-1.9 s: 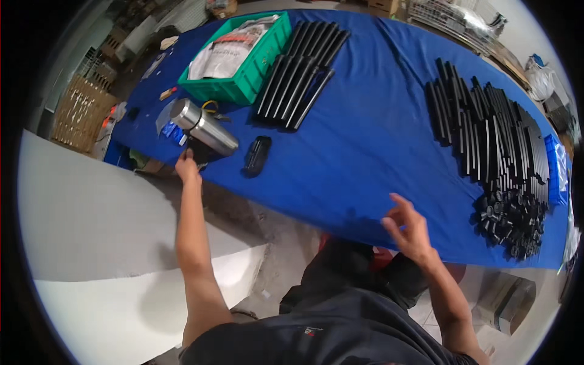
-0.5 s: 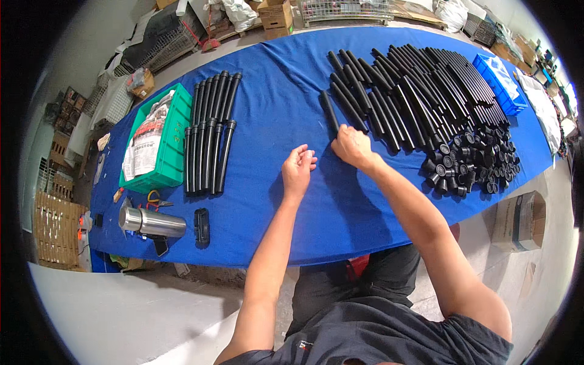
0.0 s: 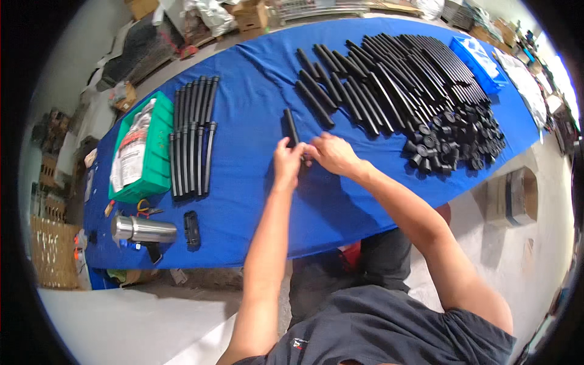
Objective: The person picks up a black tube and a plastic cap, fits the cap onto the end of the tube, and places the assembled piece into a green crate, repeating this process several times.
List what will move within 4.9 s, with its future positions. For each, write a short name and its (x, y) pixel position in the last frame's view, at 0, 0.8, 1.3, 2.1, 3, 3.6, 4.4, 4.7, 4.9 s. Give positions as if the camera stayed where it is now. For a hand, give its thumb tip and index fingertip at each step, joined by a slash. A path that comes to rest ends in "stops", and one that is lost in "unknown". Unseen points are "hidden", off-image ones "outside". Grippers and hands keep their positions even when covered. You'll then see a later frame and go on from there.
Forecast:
black plastic tube: (294, 135) (293, 140) (291, 142) (271, 147) (270, 203) (288, 192) (289, 217) (285, 209) (270, 187)
black plastic cap: (410, 148) (393, 138) (381, 131) (326, 140) stops
left hand: (302, 142)/(289, 136) (302, 141)/(291, 135) (299, 144)/(284, 140) (275, 150)/(268, 141) (255, 207)/(257, 196) (290, 216)/(268, 186) (292, 245)/(288, 229) (273, 229)/(271, 212) (251, 197)/(249, 172)
right hand: (306, 151)/(312, 145) (406, 150)/(407, 139) (380, 140)/(379, 118) (302, 154)/(297, 150) (290, 180)/(286, 170) (292, 170)/(276, 173) (309, 210)/(286, 214) (317, 208)/(282, 202) (294, 184)/(277, 180)

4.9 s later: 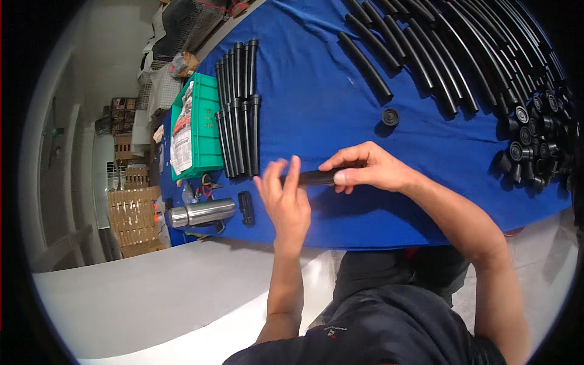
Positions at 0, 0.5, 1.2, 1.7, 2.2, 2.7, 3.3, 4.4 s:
black plastic tube: (315, 178) (312, 139) (297, 142) (307, 128) (314, 126) (315, 121) (323, 121) (328, 127)
black plastic cap: (390, 118) (390, 118) (378, 114) (373, 120) (377, 121) (377, 123) (379, 132) (387, 133)
left hand: (298, 184)/(292, 159) (320, 140)/(327, 119) (284, 149)/(290, 130) (321, 125)/(313, 111) (329, 121)/(323, 115) (330, 117)/(324, 111) (288, 107)/(308, 112) (299, 109)/(316, 120)
right hand: (339, 183)/(322, 171) (354, 130)/(350, 127) (376, 121)/(375, 107) (372, 126)/(364, 113) (372, 129)/(368, 114) (370, 135)/(371, 119) (368, 142)/(368, 125) (370, 143)/(373, 129)

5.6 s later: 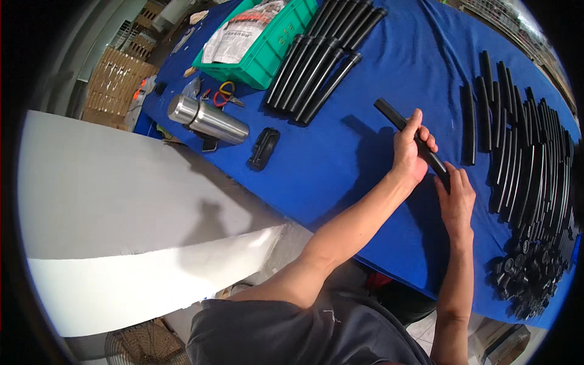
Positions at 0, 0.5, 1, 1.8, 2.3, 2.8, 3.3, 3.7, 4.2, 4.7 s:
black plastic tube: (415, 139) (416, 134) (406, 140) (405, 140) (404, 138) (406, 138) (402, 140) (407, 140) (409, 142) (413, 141)
left hand: (414, 108)/(416, 127) (414, 108)/(416, 122) (394, 104)/(402, 127) (395, 105)/(402, 127) (393, 101)/(403, 120) (394, 100)/(402, 121) (391, 102)/(399, 124) (394, 103)/(401, 124) (402, 107)/(408, 129) (411, 110)/(414, 129)
right hand: (437, 179)/(446, 164) (430, 181)/(441, 165) (422, 183)/(432, 169) (421, 183)/(430, 171) (418, 178)/(431, 165) (417, 178)/(429, 168) (416, 182)/(425, 171) (420, 182)/(427, 174) (423, 187)/(428, 181) (427, 185)/(429, 182)

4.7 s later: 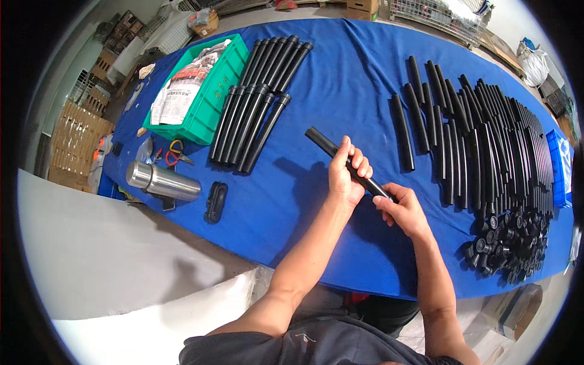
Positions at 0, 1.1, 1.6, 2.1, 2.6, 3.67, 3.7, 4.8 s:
right hand: (373, 201)/(376, 197) (372, 198)/(380, 182) (372, 199)/(378, 187) (371, 204)/(372, 202) (369, 199)/(377, 187) (373, 198)/(377, 187) (374, 197)/(375, 192) (374, 201)/(380, 188)

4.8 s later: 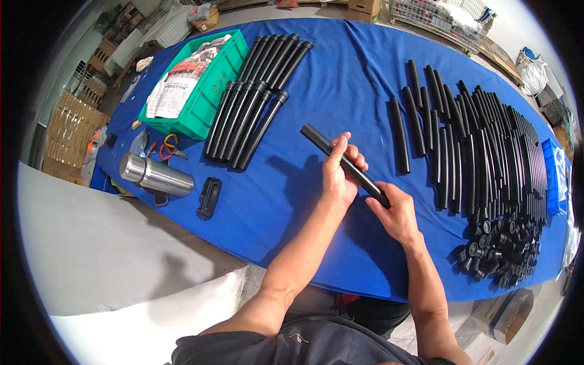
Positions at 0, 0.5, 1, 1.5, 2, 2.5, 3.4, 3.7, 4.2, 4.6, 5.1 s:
black plastic tube: (346, 164) (341, 164) (345, 170) (343, 166) (353, 164) (337, 205) (282, 123) (273, 119) (275, 124) (270, 122) (271, 135)
black plastic cap: hidden (386, 196) (385, 216) (383, 212) hidden hidden (294, 98) (284, 94) (286, 97) (283, 96) (292, 98)
left hand: (341, 136)/(350, 137) (336, 136)/(343, 135) (342, 139)/(349, 135) (341, 138)/(350, 134) (345, 175)/(347, 144) (317, 206)/(326, 189) (278, 139)/(267, 134) (270, 134)/(259, 132) (272, 139)/(258, 134) (266, 137)/(253, 129) (387, 134)/(382, 118)
right hand: (368, 202)/(375, 188) (372, 195)/(372, 189) (372, 202)/(368, 203) (371, 203)/(366, 204) (385, 194)/(379, 196) (384, 206)/(371, 198) (384, 181)/(374, 178) (385, 179)/(375, 178) (382, 181)/(373, 179) (378, 181)/(370, 179) (368, 195)/(369, 204)

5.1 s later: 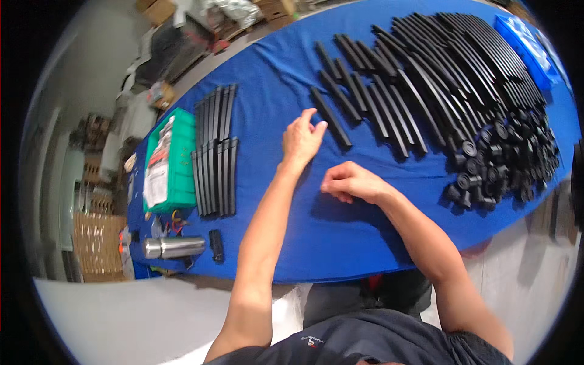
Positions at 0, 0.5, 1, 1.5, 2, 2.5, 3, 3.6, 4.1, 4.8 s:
black plastic tube: (331, 117) (328, 120) (290, 151) (292, 149) (296, 147) (297, 146) (297, 146) (297, 144) (291, 145) (281, 223)
black plastic cap: (452, 193) (452, 193) (452, 193) (452, 193) (452, 193) (452, 193) (451, 184) (372, 160) (339, 147) hidden
left hand: (321, 123)/(311, 112) (335, 121)/(312, 102) (298, 151)/(291, 140) (299, 148)/(287, 136) (304, 146)/(290, 134) (305, 148)/(290, 135) (307, 147)/(291, 133) (310, 146)/(291, 133) (303, 147)/(289, 134) (264, 226)/(278, 212)
right hand: (321, 187)/(328, 194) (329, 215)/(343, 215) (335, 218)/(350, 217) (332, 222)/(345, 219) (332, 219)/(346, 217) (328, 214)/(340, 213) (451, 193)/(449, 186) (371, 170)/(369, 145) (344, 157)/(337, 131) unknown

